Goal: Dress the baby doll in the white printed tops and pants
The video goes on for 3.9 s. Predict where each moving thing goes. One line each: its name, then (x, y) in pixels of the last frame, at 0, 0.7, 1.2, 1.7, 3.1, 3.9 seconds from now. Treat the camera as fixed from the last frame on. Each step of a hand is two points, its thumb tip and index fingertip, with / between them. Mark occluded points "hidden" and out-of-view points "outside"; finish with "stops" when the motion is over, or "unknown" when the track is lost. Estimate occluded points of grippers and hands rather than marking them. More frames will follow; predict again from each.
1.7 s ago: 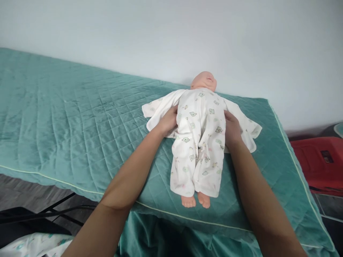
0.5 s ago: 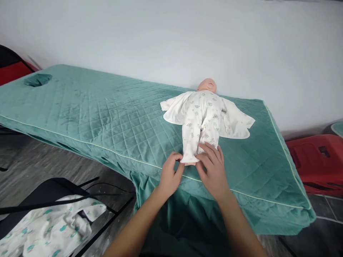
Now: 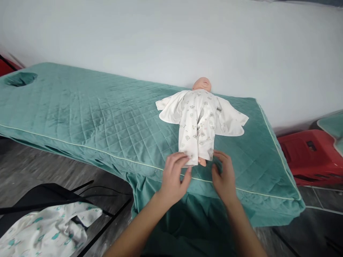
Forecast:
left hand: (187, 167)/(190, 159) (200, 157)/(203, 156) (193, 166)/(196, 162) (185, 165)/(191, 166) (192, 93)/(189, 97) (187, 98)/(192, 94)
right hand: (213, 164)/(211, 155) (213, 166)/(208, 163) (212, 171)/(209, 168) (206, 169)/(199, 161) (205, 95)/(210, 100) (213, 102)/(210, 97)

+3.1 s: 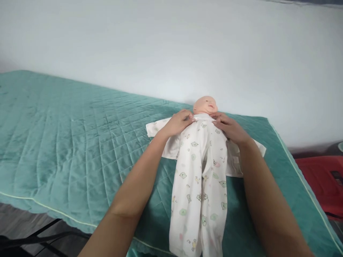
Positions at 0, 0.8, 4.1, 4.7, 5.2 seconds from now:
baby doll: (203, 146) (203, 146) (207, 141) (205, 140) (203, 143)
white printed baby pants: (201, 178) (201, 171) (206, 170) (204, 168) (203, 172)
left hand: (195, 119)/(191, 122) (189, 123)/(194, 117) (187, 129)/(191, 127) (190, 135)/(191, 126) (176, 154)/(183, 143)
right hand: (213, 122)/(219, 128) (223, 131)/(218, 123) (220, 138)/(220, 142) unknown

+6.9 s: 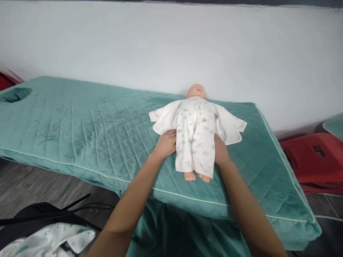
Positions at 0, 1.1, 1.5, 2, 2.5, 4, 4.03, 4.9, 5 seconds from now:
white printed baby pants: (196, 138) (192, 145) stops
white printed baby top: (197, 114) (195, 117) (195, 119) (192, 125) stops
left hand: (179, 140)/(182, 141) (166, 117)/(166, 121) (185, 121)/(186, 122) (185, 101)/(186, 97) (188, 92)/(189, 91) (193, 101)/(196, 98) stops
right hand: (203, 142)/(201, 139) (233, 122)/(235, 124) (214, 115)/(213, 120) (198, 101)/(202, 103) (203, 98)/(200, 99) (197, 101)/(196, 100) (197, 101)/(196, 100) (196, 105)/(197, 101) (196, 105)/(197, 101)

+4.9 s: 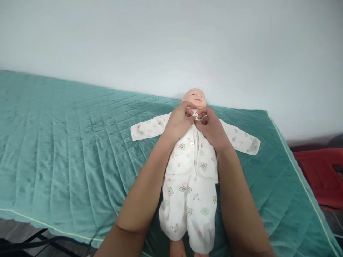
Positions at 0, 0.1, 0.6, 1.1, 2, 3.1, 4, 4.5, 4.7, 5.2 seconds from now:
white printed baby top: (193, 145) (193, 145) (193, 145) (193, 151) (192, 148) (191, 148) (191, 150) stops
left hand: (192, 118)/(196, 108) (192, 117)/(196, 110) (190, 113)/(193, 111) (194, 131)/(195, 130) (194, 131)/(194, 131) (192, 133)/(194, 130) (193, 149)/(191, 147) (195, 151)/(191, 151) (199, 153)/(196, 151) (199, 153)/(193, 150)
right hand: (196, 122)/(197, 116) (196, 122)/(197, 115) (201, 117)/(203, 117) (198, 134)/(201, 135) (196, 133)/(196, 130) (191, 140)/(196, 131) (197, 151)/(205, 155) (197, 145)/(205, 158) (196, 145)/(199, 157) (198, 143)/(198, 154)

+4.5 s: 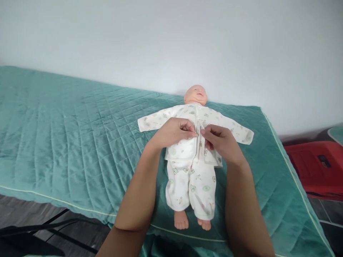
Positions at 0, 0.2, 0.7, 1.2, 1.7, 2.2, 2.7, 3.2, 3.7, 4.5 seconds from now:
white printed baby pants: (191, 181) (191, 181) (191, 181) (191, 181) (191, 181) (191, 181) (191, 181) (191, 181) (191, 181) (193, 193)
white printed baby top: (195, 131) (195, 132) (195, 131) (195, 132) (195, 132) (194, 132) (193, 131) (195, 130) (197, 138) (197, 138)
left hand: (197, 135)/(194, 136) (201, 136)/(198, 136) (201, 136)/(196, 136) (195, 139)/(195, 137) (193, 140)/(196, 134) (195, 137)/(194, 139) (170, 112)/(175, 108) (149, 122)/(148, 115) (165, 190)/(172, 183) (164, 223)/(168, 221)
right hand: (199, 130)/(206, 141) (199, 129)/(201, 141) (201, 127)/(200, 139) (203, 126)/(201, 135) (201, 128)/(201, 137) (208, 124)/(207, 121) (206, 122)/(205, 113) (232, 134)/(238, 125) (220, 204)/(221, 188) (202, 235)/(195, 228)

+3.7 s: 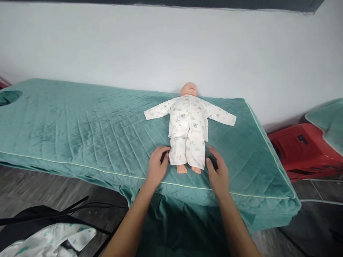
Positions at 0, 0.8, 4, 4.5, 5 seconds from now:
white garment with teal print: (48, 242) (48, 242) hidden (149, 235) (270, 143)
left hand: (167, 155)/(172, 151) (167, 172)/(169, 169) unknown
right hand: (207, 161)/(208, 150) (193, 174)/(188, 169) (194, 218)/(191, 207) outside/(145, 206) (258, 150)/(272, 133)

